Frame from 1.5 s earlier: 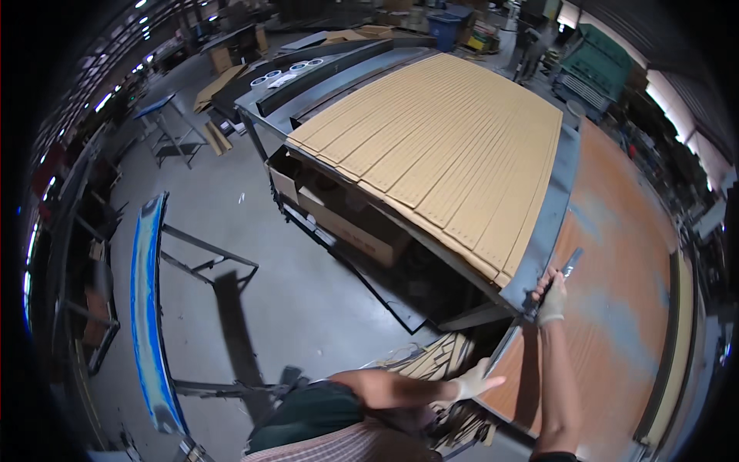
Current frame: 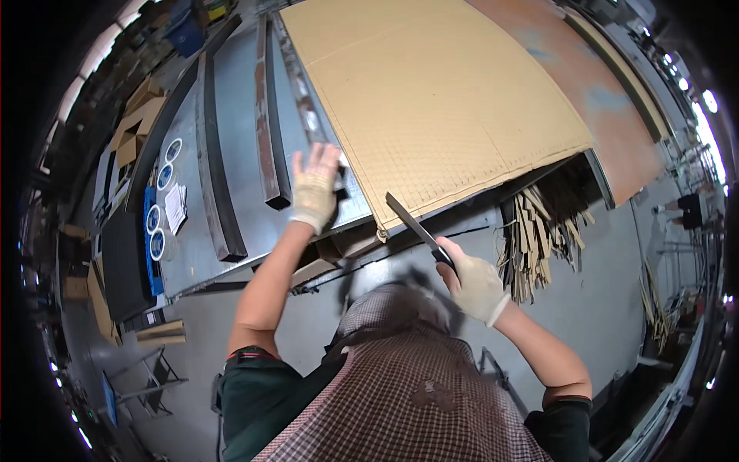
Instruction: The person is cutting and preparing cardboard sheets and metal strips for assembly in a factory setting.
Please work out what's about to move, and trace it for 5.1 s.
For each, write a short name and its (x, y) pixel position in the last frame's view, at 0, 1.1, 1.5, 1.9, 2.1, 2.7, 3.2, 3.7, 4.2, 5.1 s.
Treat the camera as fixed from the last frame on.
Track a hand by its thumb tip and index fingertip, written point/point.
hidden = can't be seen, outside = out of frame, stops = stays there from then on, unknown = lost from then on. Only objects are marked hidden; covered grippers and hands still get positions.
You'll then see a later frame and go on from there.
long knife with black handle: (432, 244) (404, 218) (442, 215) (436, 236) (422, 209) (441, 288) (404, 225) (409, 219) (589, 98) (532, 78)
stack of large slit cardboard sheets: (427, 104) (427, 104) (427, 104) (427, 104) (427, 104) (427, 104) (427, 104) (427, 104) (437, 88) (405, 94)
left hand: (323, 187)/(325, 147) (371, 209)/(397, 168) (367, 205)/(368, 172) (390, 203)/(367, 206) (393, 205)/(366, 205) (386, 204)/(362, 204) (388, 148)/(387, 120) (388, 161)/(386, 129) (344, 143)/(328, 133) (285, 135)/(287, 134)
right hand: (446, 268)/(446, 241) (415, 240)/(428, 240) (455, 245)/(461, 234) (445, 259)/(454, 256) (437, 233)/(442, 232) (452, 301)/(458, 296) (419, 249)/(428, 240) (430, 245)/(436, 241) (583, 115)/(580, 111) (536, 81)/(527, 82)

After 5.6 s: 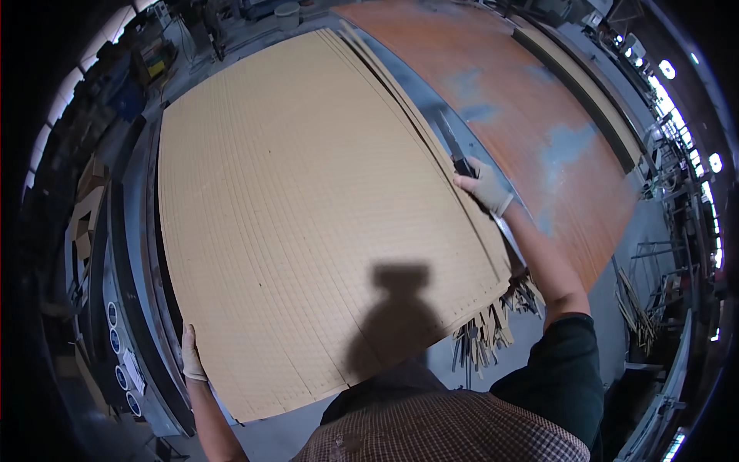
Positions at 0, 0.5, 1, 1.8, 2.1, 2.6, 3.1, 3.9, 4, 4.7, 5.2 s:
long knife with black handle: (456, 156) (447, 167) (474, 164) stops
stack of large slit cardboard sheets: (318, 208) (304, 216) (306, 201) (302, 198) (288, 202) stops
thin cardboard edge offcuts: hidden hidden (424, 135) (433, 154) (441, 145) (426, 158) (437, 157) hidden hidden hidden hidden
left hand: (188, 327)/(198, 311) (175, 322)/(183, 311) (479, 274)/(485, 257) (489, 279)/(492, 265) (489, 277)/(493, 265) unknown
right hand: (457, 179)/(456, 162) (454, 185)/(443, 173) (465, 192)/(466, 174) (453, 202)/(451, 191) (461, 193)/(455, 194) (453, 194)/(448, 186) (460, 192)/(458, 178) (428, 182)/(425, 172) (404, 148)/(404, 136) (347, 81)/(349, 76) (382, 92)/(383, 78)

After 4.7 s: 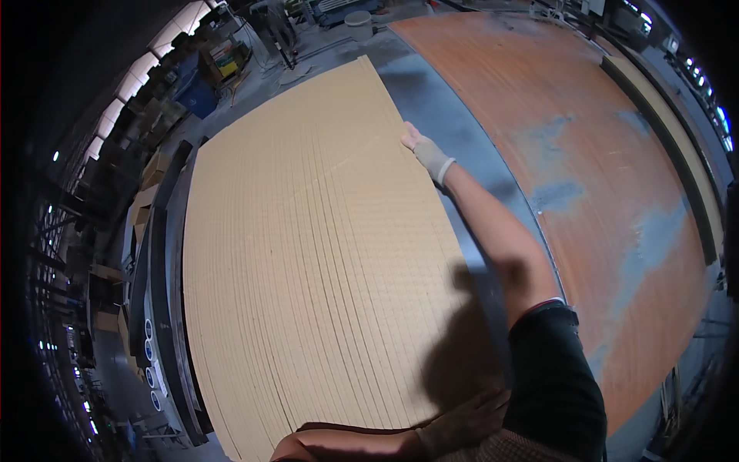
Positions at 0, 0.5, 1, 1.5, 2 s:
long knife with black handle: (538, 277) (538, 277) (605, 318) outside outside
left hand: (499, 431)/(500, 413) (497, 429)/(507, 411) outside (215, 410)/(207, 398) (225, 436)/(227, 409)
right hand: (392, 138)/(399, 125) (428, 170)/(434, 141) (587, 324)/(591, 324) outside outside

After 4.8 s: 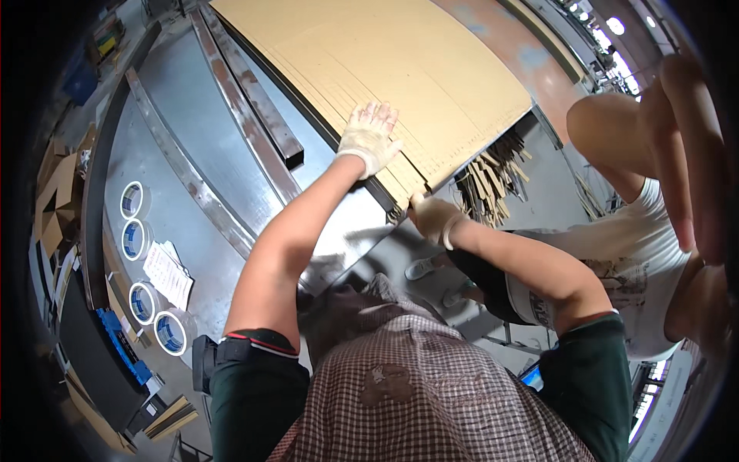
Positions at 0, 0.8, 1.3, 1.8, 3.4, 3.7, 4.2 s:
long knife with black handle: hidden (412, 221) (400, 220) (387, 218) (462, 79) (426, 79) (336, 86)
bunch of narrow cardboard offcuts: hidden hidden hidden (302, 126) (530, 233) (511, 230) hidden
left hand: (401, 140)/(395, 110) (389, 140)/(381, 109) (398, 139)/(390, 107) (358, 172)/(340, 185) (468, 111)/(462, 88) (428, 97)/(425, 78) (361, 100)/(349, 86)
right hand: (410, 210)/(418, 206) (413, 235)/(421, 230) (399, 221)/(406, 216) (386, 228)/(389, 231) (502, 309)/(516, 296) (499, 278)/(513, 276) (507, 89)/(496, 95)

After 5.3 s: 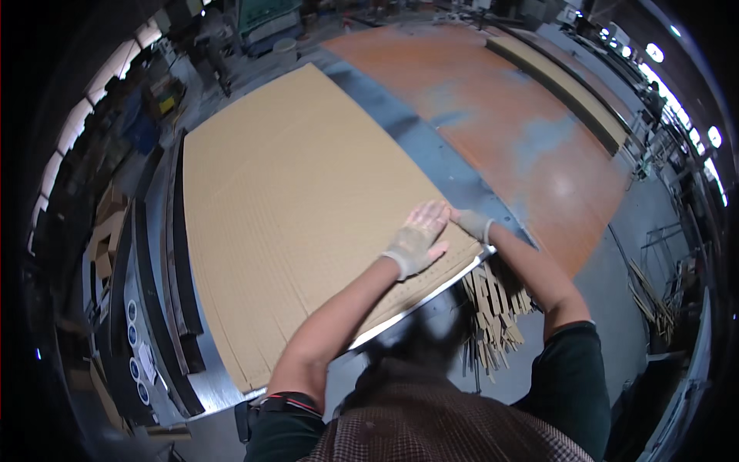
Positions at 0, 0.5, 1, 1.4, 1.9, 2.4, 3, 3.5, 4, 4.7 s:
thick bundle of long cardboard strips: (398, 156) (476, 201) (295, 323) (219, 384) (253, 403) (222, 333) (211, 289) (201, 292) (197, 298) (197, 298)
rusty square metal tube: (166, 283) (166, 283) (166, 283) (166, 283) (166, 283) (166, 283) (166, 283) (166, 283) (161, 280) (219, 287)
left hand: (444, 248)/(444, 214) (458, 221)/(459, 220) (267, 223)/(335, 200) (189, 313)/(214, 305) (235, 323)/(250, 322) (248, 296)/(242, 288) (237, 298)/(233, 284) (234, 292)/(223, 281) (212, 361)/(200, 343) (315, 400)/(290, 383)
right hand: (449, 212)/(445, 222) (526, 268)/(516, 274) outside/(461, 446) outside/(344, 454) outside (295, 443)/(299, 427) (281, 390)/(281, 387) (267, 371)/(255, 383) (186, 345)/(198, 342) (216, 296)/(218, 300)

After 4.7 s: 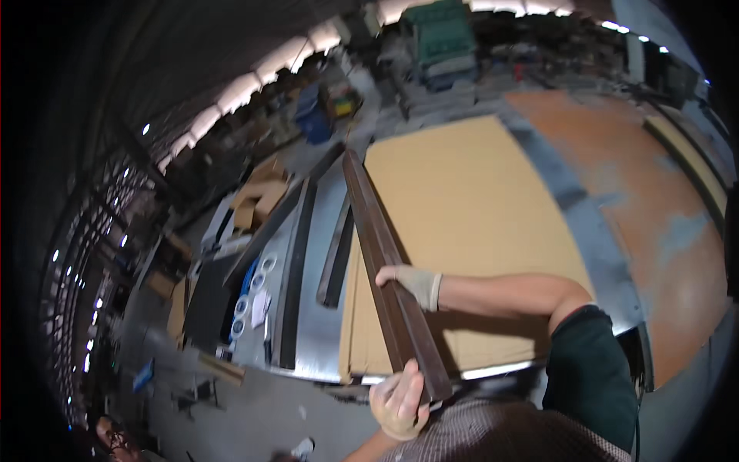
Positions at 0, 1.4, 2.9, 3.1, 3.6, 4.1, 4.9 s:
rusty square metal tube: (338, 248) (338, 248) (391, 223) (352, 227) stops
long dark square metal tube: (283, 208) (283, 208) (283, 208) (283, 208) (282, 219) (282, 206) (319, 150)
left hand: (426, 399)/(419, 374) (340, 447)/(338, 440) (219, 389)/(221, 390) (214, 363)/(216, 364) (169, 218)/(164, 215) (231, 187)/(231, 190) (368, 116)/(373, 111)
right hand: (376, 285)/(375, 290) (501, 168)/(491, 161) (386, 271)/(400, 257) (274, 248)/(283, 239) (288, 231)/(297, 223) (286, 223)/(295, 223) (310, 159)/(315, 168)

